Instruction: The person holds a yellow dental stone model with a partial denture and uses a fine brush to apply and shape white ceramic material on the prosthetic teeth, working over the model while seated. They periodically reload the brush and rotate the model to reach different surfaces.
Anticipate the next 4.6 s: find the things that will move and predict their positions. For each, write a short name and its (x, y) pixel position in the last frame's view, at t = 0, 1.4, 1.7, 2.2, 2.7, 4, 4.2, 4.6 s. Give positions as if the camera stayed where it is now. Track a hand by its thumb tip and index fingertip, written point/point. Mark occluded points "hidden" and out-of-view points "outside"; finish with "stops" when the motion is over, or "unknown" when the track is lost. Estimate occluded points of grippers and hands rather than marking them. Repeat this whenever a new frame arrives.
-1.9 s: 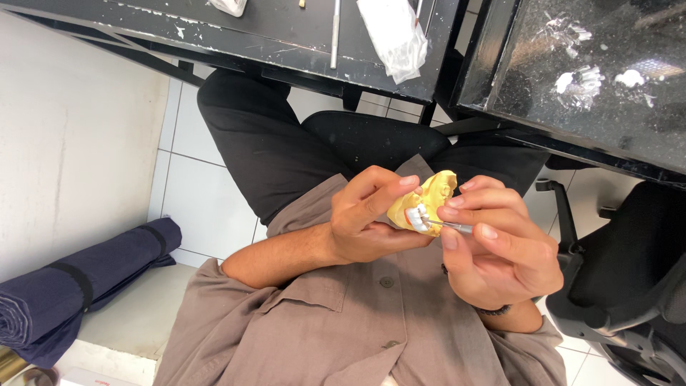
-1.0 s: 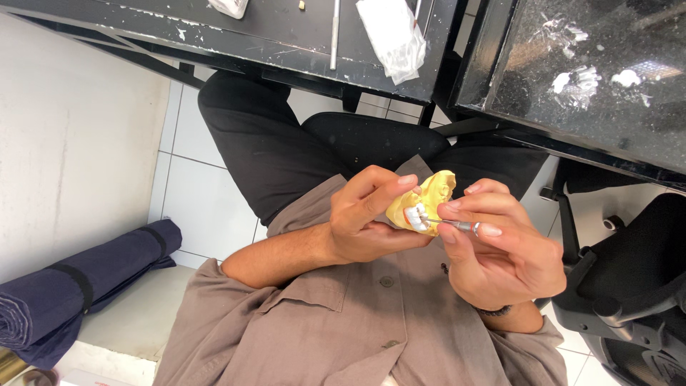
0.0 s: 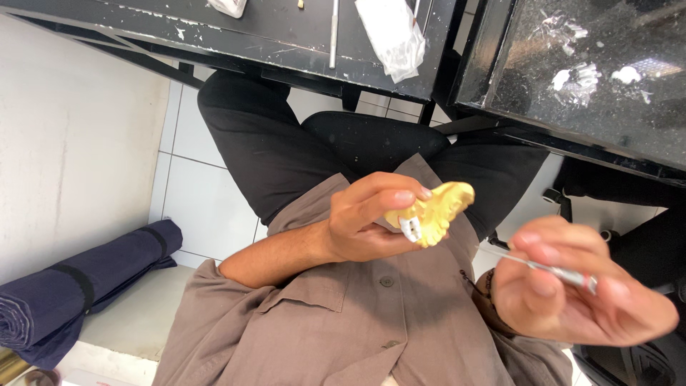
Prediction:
yellow dental stone model with white teeth: (433, 212) (431, 209) (423, 204) (420, 196) (422, 201) (419, 187) (420, 190) (422, 192)
thin silver dental tool with red ring: (552, 270) (446, 248) (453, 213) (453, 212) (453, 210) (456, 184) (455, 187) (456, 196)
left hand: (438, 238)/(416, 194) (435, 241)/(416, 193) (435, 230)/(416, 179) (431, 220)/(407, 167) (433, 222)/(411, 171) (436, 207)/(407, 160) (434, 213)/(406, 155) (436, 213)/(410, 158)
right hand: (539, 273)/(604, 275) (426, 245)/(476, 249) (437, 211)/(493, 205) (442, 210)/(494, 203) (446, 206)/(490, 200) (446, 186)/(485, 183) (448, 193)/(485, 184) (449, 197)/(498, 189)

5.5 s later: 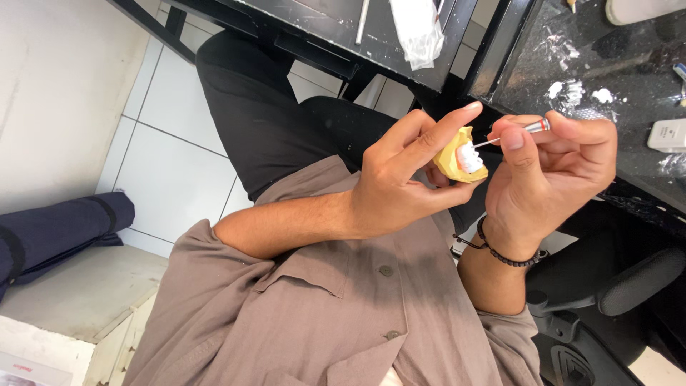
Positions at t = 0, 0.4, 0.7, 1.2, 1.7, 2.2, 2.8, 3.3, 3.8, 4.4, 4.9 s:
yellow dental stone model with white teeth: (461, 158) (461, 159) (464, 159) (465, 164) (467, 171) (466, 176) (464, 182) (465, 183) (465, 186) (462, 188) (461, 191)
thin silver dental tool with red ring: (517, 133) (519, 135) (523, 138) (524, 145) (529, 153) (529, 163) (522, 175) (522, 179) (521, 184) (521, 200) (521, 203)
left hand: (476, 180)/(473, 116) (477, 183)/(475, 114) (480, 183)/(478, 119) (477, 187)/(480, 121) (481, 194)/(485, 128) (478, 200)/(481, 134) (473, 203)/(479, 143) (475, 204)/(480, 145) (476, 208)/(479, 151) (472, 211)/(472, 168) (472, 213)/(472, 170)
right hand: (512, 124)/(547, 129) (519, 133)/(552, 127) (518, 129)/(558, 133) (516, 139)/(556, 143) (518, 148)/(561, 155) (520, 164)/(561, 159) (518, 175)/(558, 173) (512, 176)/(559, 176) (514, 191)/(557, 185) (512, 210)/(568, 206) (512, 212)/(566, 210)

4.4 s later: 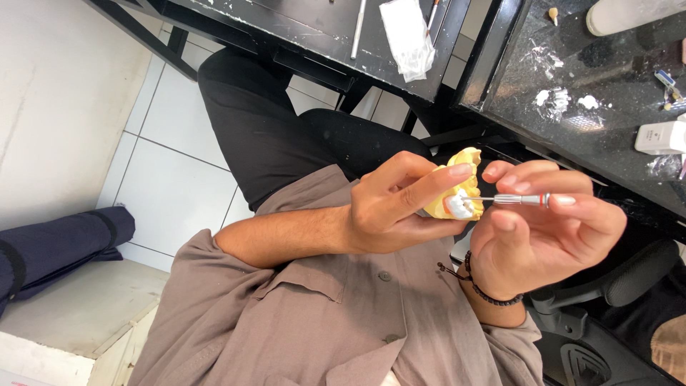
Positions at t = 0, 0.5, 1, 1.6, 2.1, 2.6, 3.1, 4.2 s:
yellow dental stone model with white teeth: (456, 190) (455, 192) (456, 191) (455, 189) (448, 182) (445, 172) (444, 156) (445, 136)
thin silver dental tool with red ring: (511, 199) (512, 202) (510, 198) (513, 193) (500, 180) (492, 170) (491, 148) (512, 130)
left hand: (467, 212)/(464, 169) (467, 214)/(464, 171) (468, 214)/(462, 170) (467, 210)/(463, 166) (459, 204)/(451, 153) (456, 194)/(449, 143) (454, 177)/(448, 122) (455, 157)/(452, 102)
right hand: (504, 208)/(556, 204) (503, 211)/(554, 207) (505, 203)/(553, 204) (497, 193)/(552, 201) (489, 188)/(540, 186) (480, 178)/(532, 176) (485, 152)/(524, 151) (535, 129)/(557, 133)

